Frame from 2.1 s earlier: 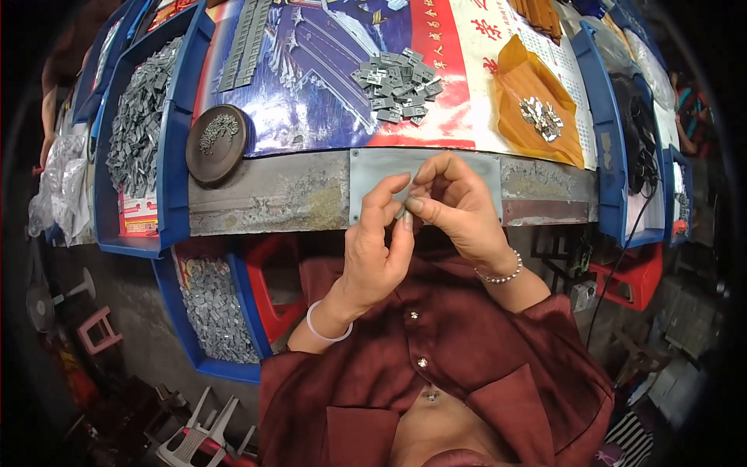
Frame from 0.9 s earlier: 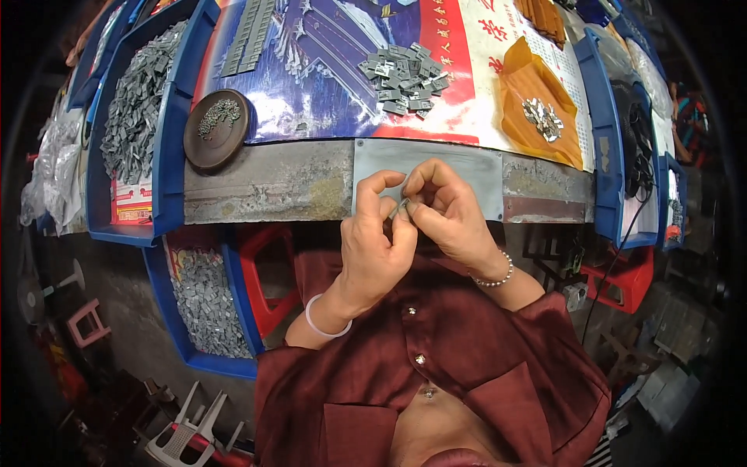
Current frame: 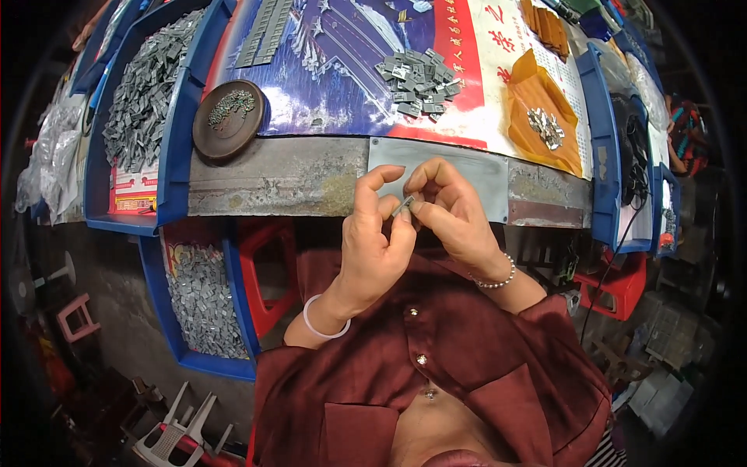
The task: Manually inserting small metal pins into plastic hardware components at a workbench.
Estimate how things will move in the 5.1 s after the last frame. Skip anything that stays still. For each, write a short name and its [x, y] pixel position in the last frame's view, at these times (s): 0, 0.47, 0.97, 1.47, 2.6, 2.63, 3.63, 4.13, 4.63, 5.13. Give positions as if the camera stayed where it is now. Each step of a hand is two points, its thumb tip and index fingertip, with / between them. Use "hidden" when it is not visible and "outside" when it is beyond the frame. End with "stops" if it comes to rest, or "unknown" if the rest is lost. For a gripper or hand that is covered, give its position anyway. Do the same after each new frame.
small gray plastic component: [403, 205] [403, 204] [404, 204] [408, 204] outside outside outside outside hidden hidden
left hand: [397, 216]/[393, 173] [400, 212]/[394, 170] [398, 210]/[393, 168] [401, 210]/[397, 166] [311, 173]/[296, 158] [311, 174]/[296, 159] [317, 181]/[308, 165] [315, 183]/[312, 169] [310, 168]/[306, 155] [385, 139]/[387, 123]
right hand: [418, 208]/[413, 188] [416, 202]/[415, 186] [419, 199]/[418, 182] [426, 212]/[417, 181] outside outside outside outside outside [495, 167]/[495, 158]

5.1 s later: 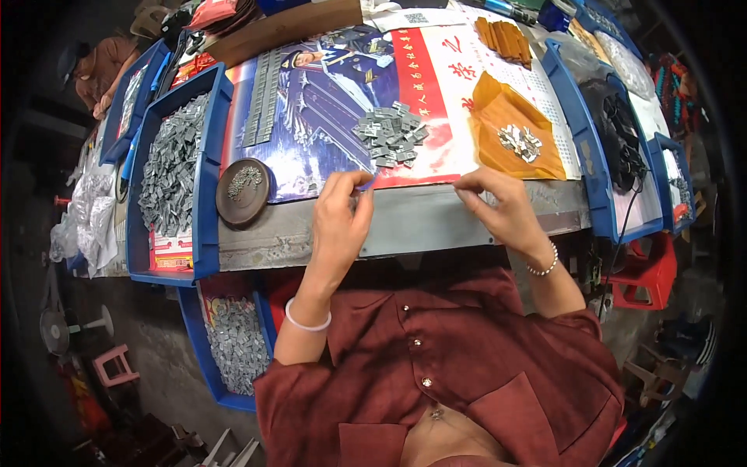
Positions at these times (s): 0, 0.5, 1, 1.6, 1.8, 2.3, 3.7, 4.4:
small gray plastic component: hidden hidden [383, 165] [392, 189] [410, 223] [412, 240] [443, 259] [437, 237]
left hand: [366, 191]/[366, 178] [376, 172]/[380, 164] [375, 174]/[378, 163] [389, 196]/[380, 193] [403, 229]/[395, 223] [413, 247]/[414, 230] [439, 243]/[453, 247] [433, 232]/[442, 232]
right hand: [465, 194]/[463, 186] [475, 214]/[477, 207] [474, 217]/[477, 210] [470, 213]/[469, 204] [430, 218]/[424, 199] [429, 246]/[426, 233] [478, 190]/[478, 175] [449, 226]/[449, 207]

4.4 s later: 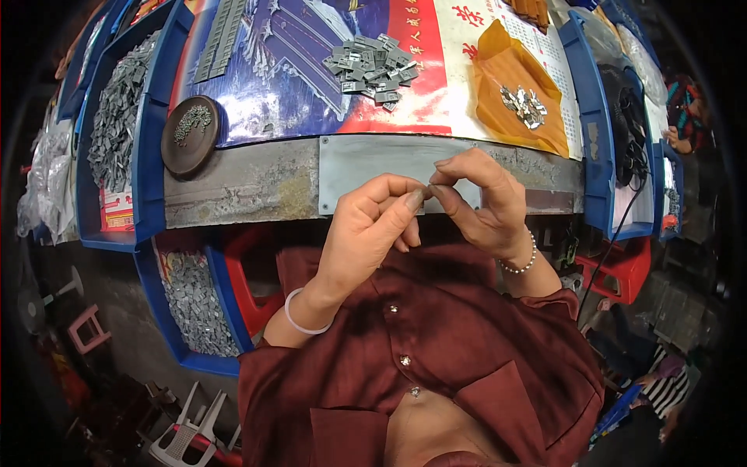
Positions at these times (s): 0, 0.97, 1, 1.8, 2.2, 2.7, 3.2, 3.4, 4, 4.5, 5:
small gray plastic component: [418, 201] [408, 199] [408, 199] [409, 202] [395, 196] [388, 193] [388, 199] [388, 201] [389, 200] [389, 211] [391, 213]
left hand: [414, 194]/[425, 195] [406, 195]/[411, 196] [406, 195]/[411, 196] [406, 199]/[412, 199] [389, 193]/[402, 182] [382, 200]/[379, 164] [387, 206]/[374, 170] [391, 211]/[379, 175] [385, 208]/[376, 169] [389, 216]/[380, 172] [394, 220]/[382, 175]
right hand: [435, 190]/[440, 167] [437, 187]/[429, 165] [438, 185]/[430, 164] [420, 188]/[421, 185] [422, 179]/[425, 184] [411, 185]/[414, 188] [401, 189]/[409, 188] [400, 187]/[408, 180] [399, 195]/[396, 184] [398, 192]/[399, 182] [405, 206]/[402, 184]

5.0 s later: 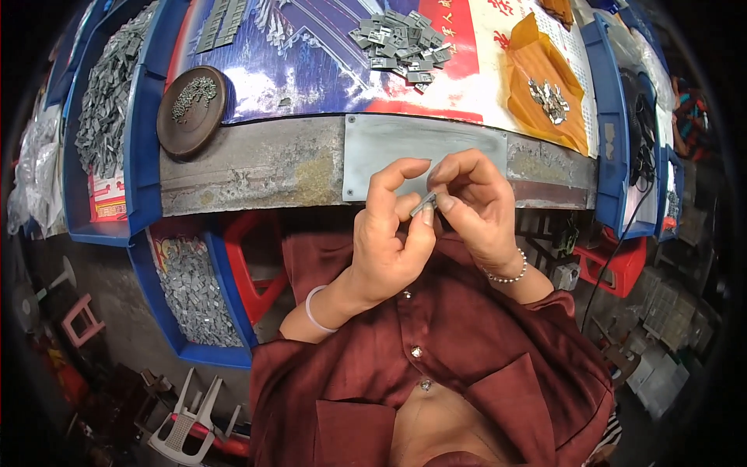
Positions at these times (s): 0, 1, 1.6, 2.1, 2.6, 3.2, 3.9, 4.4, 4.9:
small gray plastic component: [425, 203] [422, 204] [421, 205] [418, 200] [413, 201] [418, 203] [413, 208] [415, 209] [410, 205]
left hand: [426, 211]/[417, 162] [420, 213]/[415, 166] [421, 211]/[413, 163] [415, 206]/[406, 160] [409, 209]/[401, 163] [408, 212]/[397, 163] [413, 216]/[408, 173] [415, 217]/[407, 170] [403, 213]/[393, 166]
right hand: [440, 197]/[437, 174] [437, 203]/[432, 182] [434, 188]/[427, 171] [430, 194]/[434, 186] [423, 188]/[427, 186] [434, 184]/[424, 172] [429, 206]/[426, 181] [429, 206]/[428, 181] [428, 202]/[422, 182]

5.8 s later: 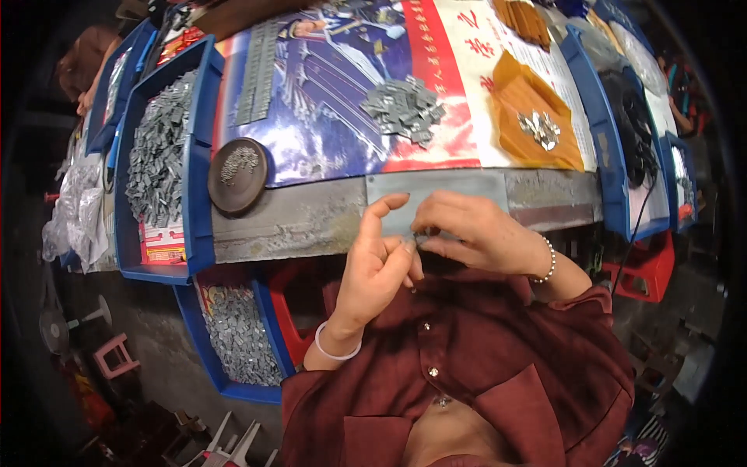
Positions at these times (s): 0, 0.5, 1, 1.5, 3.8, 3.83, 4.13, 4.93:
small gray plastic component: [417, 242] [333, 50] [301, 19] [295, 20] hidden hidden hidden hidden
small gray plastic component: hidden hidden hidden hidden [381, 162] [387, 170] [425, 224] [441, 238]
left hand: [409, 244]/[400, 200] [314, 210]/[292, 191] [322, 218]/[307, 203] [326, 219]/[313, 205] [380, 165]/[378, 143] [380, 170]/[376, 148] [411, 218]/[404, 206] [436, 236]/[438, 222]
right hand: [432, 247]/[427, 230] [341, 54]/[346, 45] [306, 20]/[309, 12] [303, 17]/[302, 7] [486, 205]/[491, 199] [488, 204]/[492, 198] [453, 229]/[452, 217] [454, 244]/[453, 244]

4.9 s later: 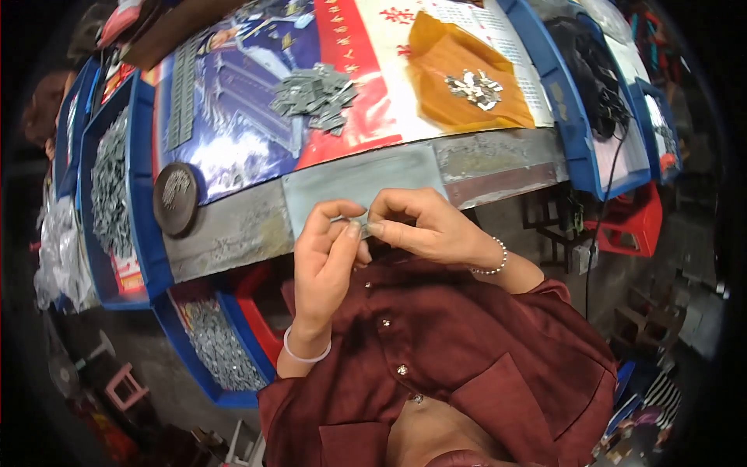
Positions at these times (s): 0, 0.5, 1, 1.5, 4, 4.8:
small gray plastic component: [362, 226] [372, 231] [366, 235] [366, 234] [368, 234] [384, 204]
left hand: [353, 226]/[356, 210] [364, 229]/[372, 219] [358, 234]/[367, 223] [358, 232]/[366, 222] [361, 233]/[371, 224] [379, 210]/[378, 202]
right hand: [376, 232]/[379, 231] [477, 88]/[479, 83] [463, 70]/[467, 68] [455, 69]/[455, 61] [447, 67]/[446, 63] [401, 198]/[386, 178]

